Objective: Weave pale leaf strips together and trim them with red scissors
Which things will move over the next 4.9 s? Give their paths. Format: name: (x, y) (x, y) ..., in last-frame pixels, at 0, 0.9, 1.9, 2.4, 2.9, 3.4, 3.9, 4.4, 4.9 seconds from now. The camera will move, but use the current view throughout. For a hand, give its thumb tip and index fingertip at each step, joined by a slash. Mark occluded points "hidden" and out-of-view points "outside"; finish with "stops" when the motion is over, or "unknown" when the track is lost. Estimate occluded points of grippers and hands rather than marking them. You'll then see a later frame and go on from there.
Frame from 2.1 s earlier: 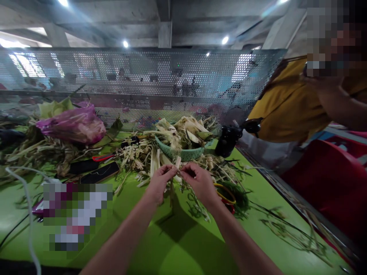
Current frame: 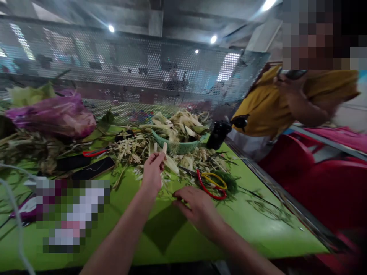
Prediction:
woven pale leaf strip piece: (162, 157) (175, 160) (183, 167) (185, 167) (183, 165) (185, 168) (185, 169) (186, 170) (186, 166)
left hand: (167, 154)/(163, 158) (176, 159)/(173, 161) (186, 168)/(182, 170) (186, 168)/(183, 171) (185, 167)/(180, 170) (186, 169)/(181, 171) (186, 170)/(183, 171) (185, 173)/(183, 175) (186, 167)/(182, 169)
right hand: (176, 199)/(175, 199) (200, 180)/(202, 181) (210, 164)/(212, 163) (244, 151)/(247, 150) (219, 168)/(216, 158) (188, 174)/(189, 173) (188, 166)/(191, 171) (195, 172)/(194, 174) (190, 170)/(191, 172)

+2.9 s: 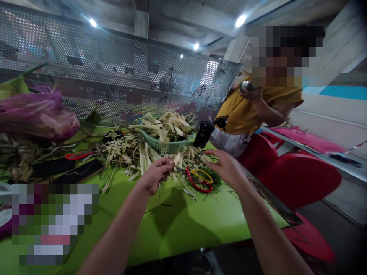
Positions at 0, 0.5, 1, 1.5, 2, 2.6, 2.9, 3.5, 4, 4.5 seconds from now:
woven pale leaf strip piece: (175, 162) (177, 165) (176, 165) (177, 166) (177, 162) (179, 168) (179, 167) (174, 161) (174, 167) (179, 169)
left hand: (176, 163)/(172, 166) (178, 165)/(173, 168) (177, 166)/(174, 167) (177, 169)/(175, 171) (178, 163)/(174, 165) (179, 176)/(179, 176) (176, 172)/(175, 173) (173, 160)/(168, 163) (174, 166)/(173, 166) (178, 174)/(179, 175)
right hand: (206, 162)/(204, 154) (179, 170)/(180, 169) (179, 163)/(182, 167) (186, 167)/(184, 169) (181, 166)/(182, 168) (182, 166)/(181, 168) (184, 166)/(185, 167) (181, 167)/(180, 170) (179, 171)/(176, 174) (182, 167)/(180, 170)

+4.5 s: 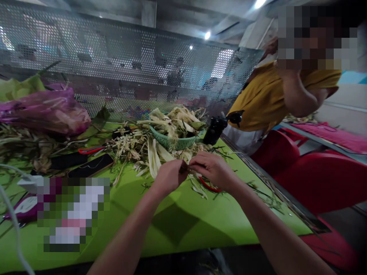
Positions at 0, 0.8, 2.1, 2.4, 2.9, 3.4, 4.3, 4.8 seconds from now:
woven pale leaf strip piece: (188, 167) (182, 162) (185, 163) (184, 164) (193, 170) (184, 160) (190, 161) (195, 167)
left hand: (187, 172)/(188, 173) (183, 161)/(180, 160) (186, 162)/(181, 160) (183, 162)/(180, 161) (195, 175)/(193, 172) (183, 161)/(181, 159) (184, 164)/(186, 156) (192, 169)/(195, 168)
right hand: (191, 165)/(189, 168) (185, 169)/(184, 165) (191, 167)/(187, 166) (188, 169)/(184, 171) (194, 164)/(194, 165) (190, 165)/(185, 163) (199, 161)/(197, 161) (199, 166)/(196, 166)

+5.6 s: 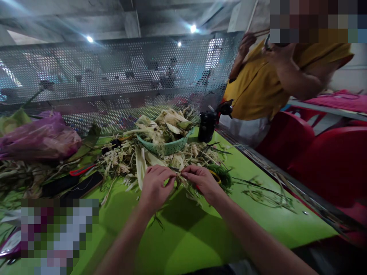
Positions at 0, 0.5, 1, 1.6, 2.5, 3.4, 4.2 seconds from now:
woven pale leaf strip piece: (178, 176) (175, 175) (176, 177) (174, 178) (174, 181) stops
right hand: (181, 174)/(180, 175) (179, 176)/(178, 176) (182, 179)/(181, 180) (180, 174)/(179, 176) (176, 173)/(174, 175) (178, 184)/(176, 185) (180, 182)/(178, 182)

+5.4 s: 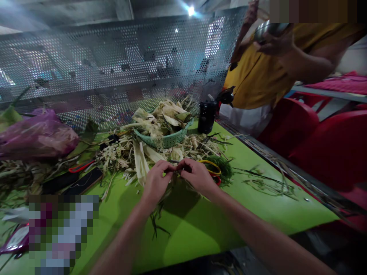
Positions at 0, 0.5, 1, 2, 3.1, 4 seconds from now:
left hand: (171, 172)/(176, 171) (172, 171)/(170, 169) (172, 171)/(168, 169) (170, 167)/(166, 166) (171, 172)/(172, 169) (171, 173)/(173, 171)
right hand: (182, 173)/(177, 170) (185, 172)/(183, 172) (180, 171)/(178, 171) (177, 164)/(180, 168) (182, 163)/(179, 159) (179, 169)/(178, 170)

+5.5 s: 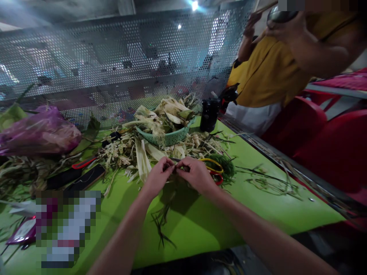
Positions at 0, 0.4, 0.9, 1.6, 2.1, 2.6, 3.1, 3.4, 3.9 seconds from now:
woven pale leaf strip piece: (174, 171) (175, 171) (175, 169) (176, 170) (171, 168) (172, 167) (169, 168) (171, 167) (176, 161)
left hand: (175, 166)/(174, 166) (174, 172)/(172, 167) (171, 169)/(174, 166) (178, 174)/(174, 171) (170, 163)/(171, 166) (164, 157)/(164, 160) (165, 156)/(163, 161) (165, 157)/(165, 160) (174, 164)/(172, 157)
right hand: (179, 169)/(177, 169) (178, 168)/(178, 169) (179, 168)/(178, 169) (178, 166)/(177, 168) (180, 167)/(179, 168) (182, 164)/(186, 168) (179, 162)/(182, 168) (178, 164)/(182, 163) (178, 163)/(179, 164)

